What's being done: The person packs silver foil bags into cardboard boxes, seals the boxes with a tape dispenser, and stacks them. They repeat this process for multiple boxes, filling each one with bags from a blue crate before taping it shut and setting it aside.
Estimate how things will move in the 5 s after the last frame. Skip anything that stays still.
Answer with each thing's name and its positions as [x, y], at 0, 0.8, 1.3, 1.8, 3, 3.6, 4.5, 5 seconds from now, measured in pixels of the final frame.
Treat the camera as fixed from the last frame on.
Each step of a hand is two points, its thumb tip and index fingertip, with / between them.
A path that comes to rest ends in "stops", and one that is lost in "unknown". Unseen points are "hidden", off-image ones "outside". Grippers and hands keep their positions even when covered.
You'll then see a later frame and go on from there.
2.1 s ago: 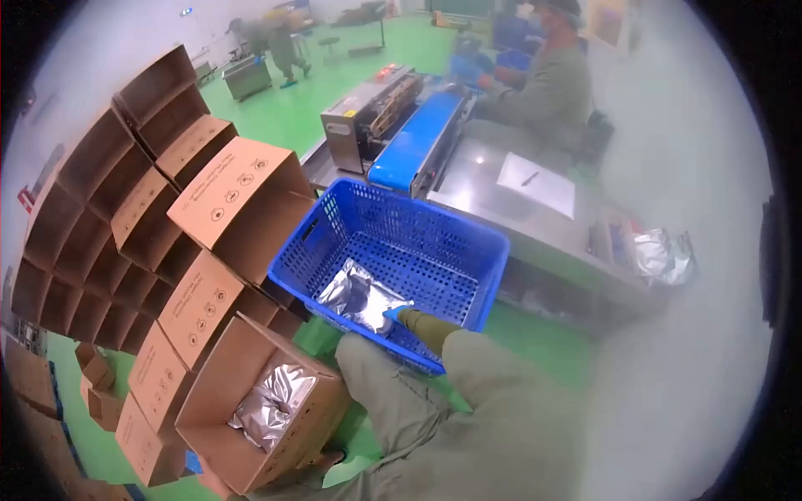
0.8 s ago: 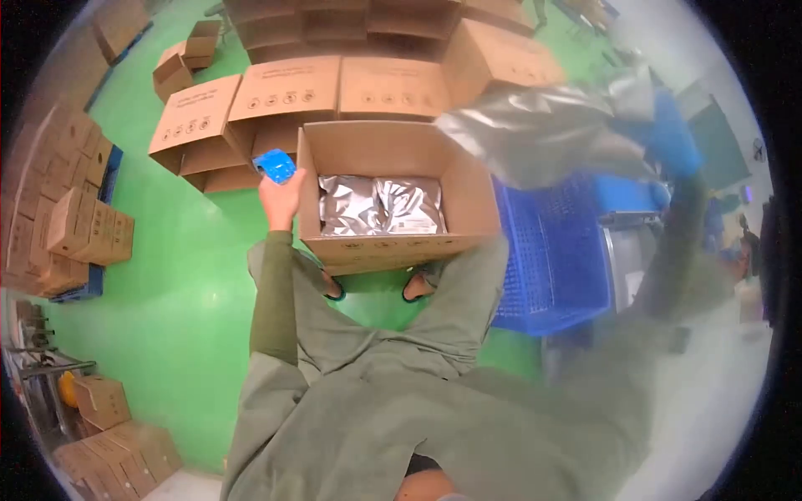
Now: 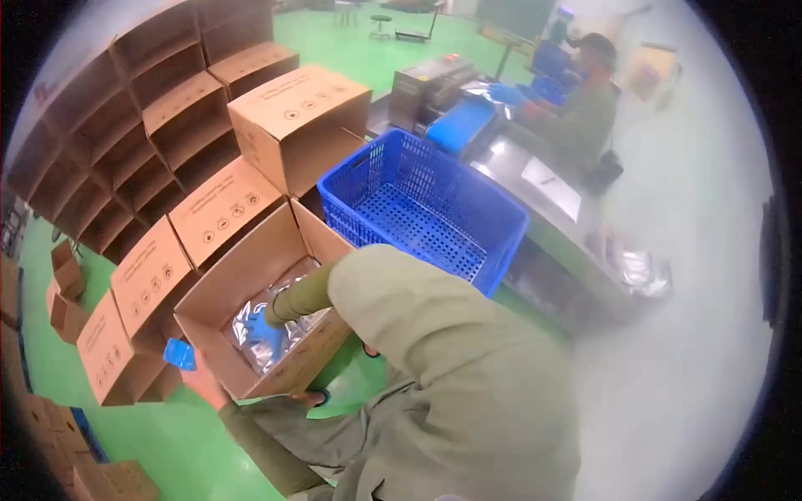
printed cardboard box: [269, 307] [278, 303] [275, 296] [273, 299] [277, 294] [278, 292] [262, 294] [257, 294]
silver foil bag: [482, 93] [482, 93] [482, 93] [482, 93] [395, 238] [380, 113] [307, 285] [308, 281]
left hand: [196, 351]/[193, 352] [200, 353]/[200, 358] [194, 332]/[190, 332] [193, 344]/[194, 345] [199, 342]/[196, 341] [199, 342]/[201, 349] [206, 340]/[197, 346] [200, 343]/[192, 348]
right hand: [276, 356]/[253, 336] [675, 116]/[691, 89] [407, 180]/[388, 162] [728, 224]/[745, 178] [411, 242]/[415, 245] [433, 80]/[394, 44] [325, 314]/[286, 287] [270, 360]/[243, 353]

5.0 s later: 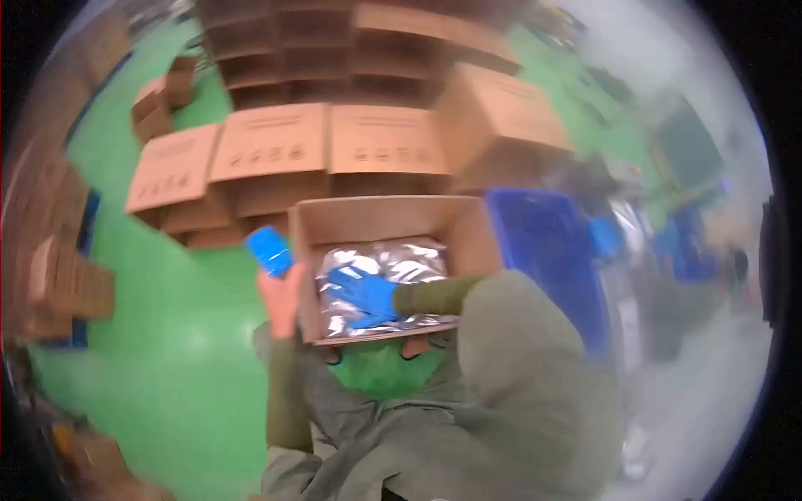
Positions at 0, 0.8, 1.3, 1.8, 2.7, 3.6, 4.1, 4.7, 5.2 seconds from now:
blue tape dispenser: [269, 250] [273, 251] [279, 247] [275, 256] [277, 252] [300, 196] [381, 140] [367, 142] [378, 151]
printed cardboard box: [391, 267] [397, 269] [406, 269] [407, 283] [398, 279] [429, 284] [406, 275] [395, 284] [400, 279]
silver foil bag: [628, 232] [595, 225] [587, 278] [427, 228] [364, 288] stops
left hand: [298, 265]/[285, 262] [292, 260]/[288, 255] [297, 253]/[291, 255] [301, 262]/[293, 266] [306, 261]/[295, 273] [354, 222]/[297, 199] [394, 178]/[369, 150] [389, 172]/[360, 147] [393, 177]/[367, 158]
right hand: [348, 325]/[326, 300] [615, 241]/[616, 252] [587, 275]/[597, 264] [465, 264]/[457, 220] [446, 241]/[462, 205] [476, 240]/[475, 242] [476, 235]/[478, 238] [466, 189]/[487, 182] [450, 191]/[468, 196]

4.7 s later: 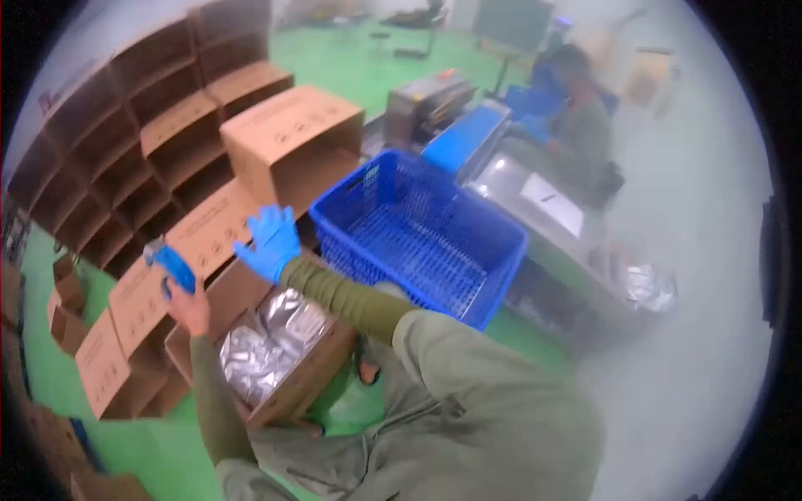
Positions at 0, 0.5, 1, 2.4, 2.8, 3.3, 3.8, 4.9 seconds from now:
printed cardboard box: [266, 344] [263, 340] [264, 335] [267, 336] [266, 336] [265, 336] [266, 336] [270, 326]
left hand: [198, 275]/[172, 274] [204, 275]/[183, 276] stops
right hand: [239, 248]/[254, 226] [244, 252]/[265, 241] [246, 253]/[264, 239] [244, 251]/[263, 242] [244, 251]/[263, 242] [245, 252]/[261, 243] [245, 252]/[262, 242] [363, 162]/[380, 154]

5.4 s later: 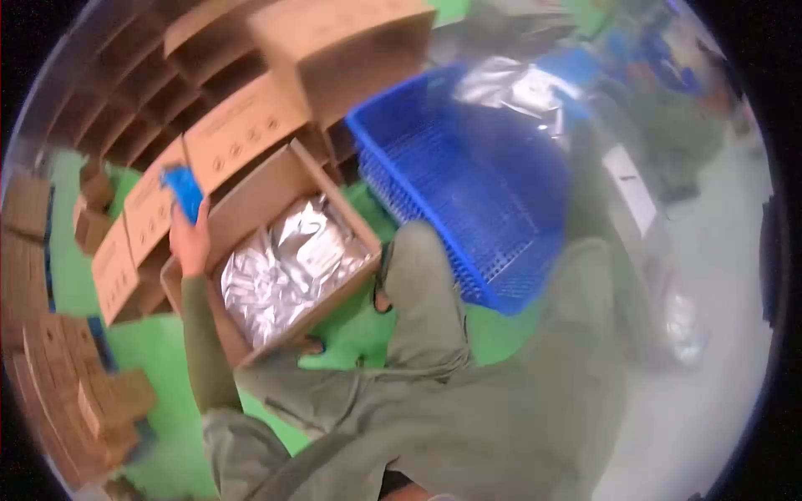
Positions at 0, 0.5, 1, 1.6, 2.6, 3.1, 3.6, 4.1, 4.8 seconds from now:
blue tape dispenser: [184, 193] [181, 192] [176, 196] [180, 195] [175, 313] [268, 229] [290, 173] [141, 209] [235, 256]
printed cardboard box: [276, 254] [278, 256] [276, 254] [280, 256] [287, 262] [299, 267] [303, 271] [294, 274] [297, 277]
silver foil bag: [516, 93] [457, 147] [256, 282] [281, 285] [281, 285] [281, 285] [281, 285] [281, 285] hidden
left hand: [204, 201]/[184, 197] [203, 198]/[182, 201] [199, 203]/[180, 206] [196, 204]/[176, 202] [204, 342]/[173, 321] [295, 249]/[268, 236] [305, 183]/[283, 168] [168, 228]/[150, 222] [238, 267]/[247, 263]
right hand: [551, 90]/[553, 92] [516, 123]/[510, 95] [275, 313]/[258, 276] [338, 240]/[357, 229] [342, 282]/[350, 256] [338, 310]/[350, 267] [335, 318]/[350, 263] [333, 319]/[355, 265] [263, 251]/[261, 230]

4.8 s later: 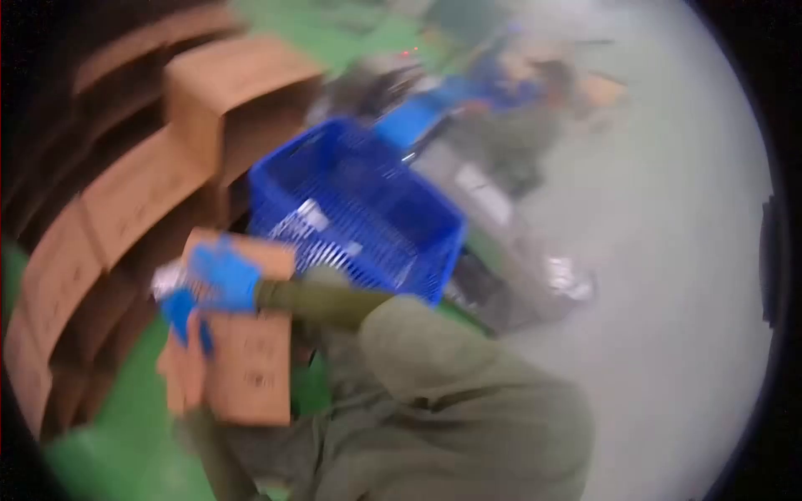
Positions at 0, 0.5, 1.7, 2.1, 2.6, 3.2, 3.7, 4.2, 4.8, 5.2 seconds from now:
blue tape dispenser: [179, 307] [229, 359] [238, 362] [240, 346] [240, 332] [240, 476] [257, 455] [253, 450] [159, 409] outside
printed cardboard box: [232, 332] [227, 336] [241, 322] [241, 322] [239, 334] [228, 360] [231, 356] [241, 348] [236, 325] [220, 331]
left hand: [190, 316]/[190, 317] [231, 378]/[235, 388] [242, 378]/[234, 374] [243, 357]/[241, 370] [241, 328]/[241, 343] [243, 476]/[239, 475] [241, 464]/[259, 461] [255, 448]/[267, 454] [172, 399]/[177, 405] outside
right hand: [209, 298]/[201, 276] [202, 297]/[193, 268] [247, 300]/[236, 312] [264, 199]/[267, 210] [236, 209]/[253, 217] [201, 261]/[228, 217] [257, 409]/[237, 365] [262, 265]/[273, 236] [299, 246]/[290, 250] [287, 286]/[275, 294]

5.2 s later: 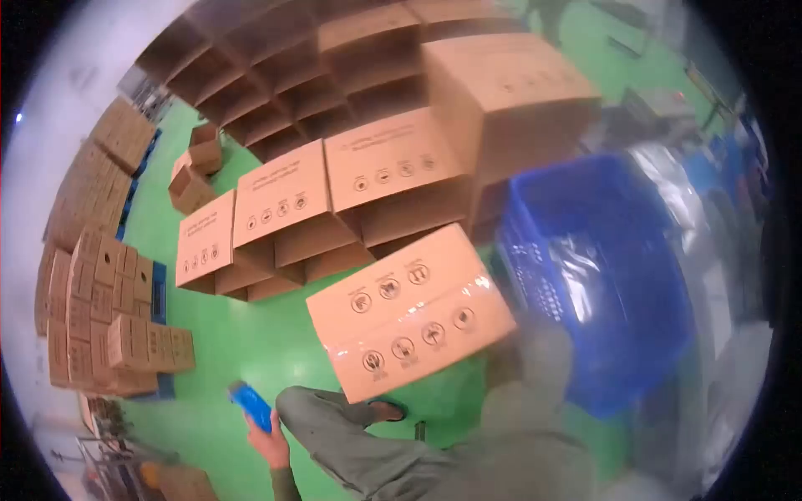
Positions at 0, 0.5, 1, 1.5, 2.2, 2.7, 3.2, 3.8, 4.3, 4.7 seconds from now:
blue tape dispenser: [252, 405] [284, 448] [287, 452] [284, 446] [214, 454] [350, 361] [353, 334] [364, 332] stops
printed cardboard box: [411, 313] [371, 338] [204, 321] [194, 319] stops
stack of sealed cardboard boxes: hidden hidden [269, 326] [224, 324] stops
open cardboard box: [288, 204] [288, 204] [288, 204] [300, 211] [239, 322] [465, 342] [450, 306] [445, 302] stops
silver foil bag: hidden hidden hidden hidden hidden [583, 247] [583, 247] [568, 236] [504, 228] [422, 322]
left hand: [273, 415]/[252, 410] [312, 446]/[300, 453] [304, 451]/[302, 464] [303, 439]/[301, 449] [222, 447]/[226, 439] [364, 369]/[360, 363] [376, 340]/[364, 331] [389, 342]/[361, 334] [398, 330]/[372, 328] [396, 332]/[377, 332]
right hand: [497, 308]/[483, 308] [449, 308]/[441, 312] [273, 311]/[284, 311] [260, 263]/[273, 264] [303, 276]/[317, 276] [500, 321]/[510, 318] [531, 247]/[529, 251] [571, 210]/[582, 205] [523, 229]/[508, 206] [473, 311]/[471, 306]

